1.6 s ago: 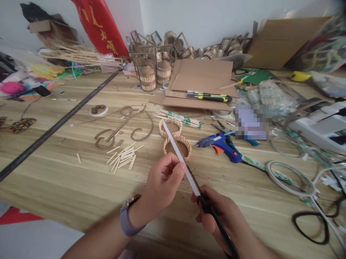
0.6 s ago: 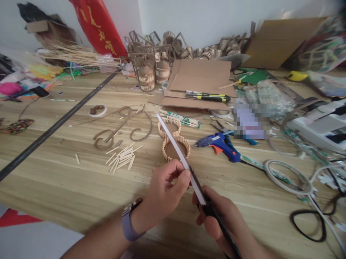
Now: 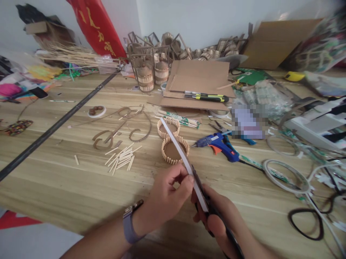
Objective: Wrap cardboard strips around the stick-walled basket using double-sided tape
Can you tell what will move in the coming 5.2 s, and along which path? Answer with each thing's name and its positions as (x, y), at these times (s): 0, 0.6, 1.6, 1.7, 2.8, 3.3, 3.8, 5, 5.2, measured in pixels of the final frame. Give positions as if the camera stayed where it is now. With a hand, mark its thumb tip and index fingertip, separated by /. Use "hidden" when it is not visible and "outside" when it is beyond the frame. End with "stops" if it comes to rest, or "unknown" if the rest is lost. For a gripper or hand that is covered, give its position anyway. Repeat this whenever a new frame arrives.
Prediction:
taped cardboard strip: (187, 164) (183, 166) (184, 165) (188, 168) (185, 167) (184, 167) (189, 172) (186, 173) (190, 180)
left hand: (192, 178)/(189, 190) (185, 167)/(180, 180) (189, 173)/(183, 186) (192, 177)/(187, 188) (186, 172)/(181, 185) (187, 174)/(182, 186) (192, 178)/(188, 190) (185, 170)/(181, 186) (189, 173)/(183, 188)
right hand: (215, 220)/(192, 205) (211, 229)/(192, 210) (214, 226)/(192, 209) (216, 223)/(191, 206) (214, 223)/(189, 209) (210, 226)/(190, 210) (210, 223)/(191, 210) (209, 228)/(192, 213) (210, 225)/(192, 212)

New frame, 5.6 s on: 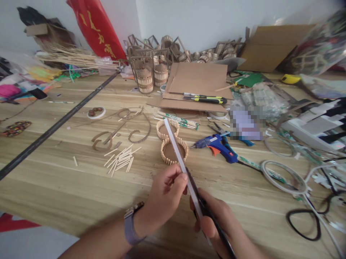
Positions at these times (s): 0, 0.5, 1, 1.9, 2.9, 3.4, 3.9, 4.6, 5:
taped cardboard strip: (189, 181) (189, 186) (192, 189) (192, 198) (198, 201) (195, 202) (197, 204) (200, 206) (197, 210)
left hand: (185, 172)/(182, 187) (183, 170)/(178, 184) (185, 171)/(179, 186) (181, 167)/(176, 181) (190, 178)/(186, 191) (182, 168)/(177, 181) (185, 171)/(179, 185) (190, 176)/(184, 189) (180, 165)/(175, 181)
right hand: (209, 231)/(192, 214) (204, 228)/(192, 215) (205, 229)/(191, 213) (203, 229)/(194, 216) (205, 222)/(193, 213) (203, 228)/(195, 215) (205, 228)/(197, 216) (205, 224)/(191, 208) (202, 225)/(196, 214)

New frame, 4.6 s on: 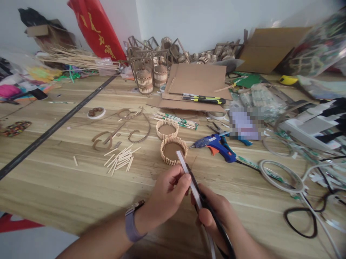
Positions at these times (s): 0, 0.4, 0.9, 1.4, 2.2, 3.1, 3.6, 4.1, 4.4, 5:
black scissors: (208, 206) (205, 209) (206, 208) (209, 205) (223, 171) (239, 181) stops
taped cardboard strip: (199, 204) (196, 207) (198, 210) (201, 215) (196, 213) (214, 213) (219, 180) (235, 194) (240, 196) (238, 196)
left hand: (189, 174)/(184, 187) (180, 164)/(174, 180) (184, 169)/(179, 184) (190, 176)/(184, 189) (175, 164)/(173, 182) (186, 167)/(181, 175) (190, 173)/(189, 182) (194, 176)/(187, 184) (197, 178)/(187, 184) (192, 179)/(190, 181)
right hand: (203, 221)/(190, 206) (200, 222)/(196, 212) (202, 221)/(194, 211) (201, 214)/(191, 207) (221, 178)/(209, 170) (250, 168)/(241, 160) (220, 181)/(228, 196) (199, 178)/(203, 188) (199, 179)/(197, 187) (200, 180)/(202, 190)

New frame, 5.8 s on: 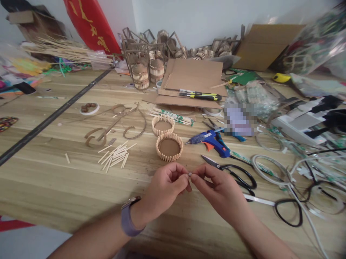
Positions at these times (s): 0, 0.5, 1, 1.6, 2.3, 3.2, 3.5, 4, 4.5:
taped cardboard strip: (231, 189) (232, 192) (232, 192) (233, 191) (230, 186) (221, 175) (211, 168) (204, 176) (203, 175)
white tape backing paper: hidden hidden hidden hidden (195, 174) (206, 166) (207, 162) (197, 170) (216, 177)
left hand: (189, 177)/(187, 179) (188, 177)/(187, 180) (190, 177)/(189, 182) (186, 178)/(187, 183) (185, 176)/(185, 178) (196, 183)/(191, 167) (166, 163)/(178, 151) (192, 171)/(188, 175) (186, 164)/(185, 164)
right hand: (192, 174)/(193, 183) (194, 176)/(192, 177) (196, 176)/(193, 180) (199, 175)/(195, 178) (200, 171)/(204, 171) (210, 164)/(210, 162) (213, 161)/(215, 160) (204, 168)/(206, 166) (227, 159)/(236, 162)

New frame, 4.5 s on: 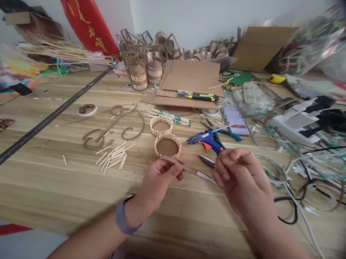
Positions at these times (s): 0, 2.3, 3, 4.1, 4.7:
taped cardboard strip: (200, 175) (190, 166) (187, 159) (237, 183) (214, 181)
round stick-walled basket: (168, 147) (168, 147) (168, 147) (175, 148) (171, 149)
left hand: (184, 164)/(183, 164) (167, 149)/(164, 148) (166, 150)/(165, 148) (168, 151)/(158, 134) (169, 152)/(159, 137)
right hand: (223, 159)/(232, 161) outside (179, 149)/(182, 157) (198, 149)/(196, 151) (207, 170)/(209, 178)

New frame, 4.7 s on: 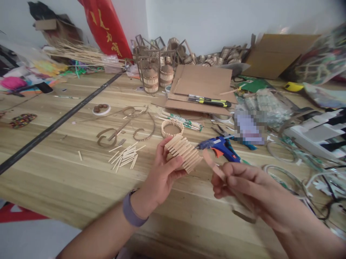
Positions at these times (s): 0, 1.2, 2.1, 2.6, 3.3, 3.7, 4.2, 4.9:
taped cardboard strip: (234, 189) (219, 196) (201, 182) (199, 182) (200, 177) (198, 172) (206, 178) (217, 184)
round stick-walled basket: (183, 153) (187, 156) (188, 160) (189, 160) (178, 153) (175, 144) (184, 154) (192, 163)
left hand: (185, 156)/(173, 140) (191, 162)/(176, 141) (181, 157)/(175, 141) (180, 155)/(177, 141) (192, 176)/(164, 134) (175, 154)/(165, 132) (177, 159)/(185, 140) (178, 165)/(194, 156)
right hand: (226, 177)/(226, 185) (204, 188)/(214, 197) (197, 182)/(202, 192) (197, 178)/(201, 188) (208, 172)/(201, 168) (205, 177)/(203, 177) (207, 177)/(209, 183) (206, 177)/(206, 182)

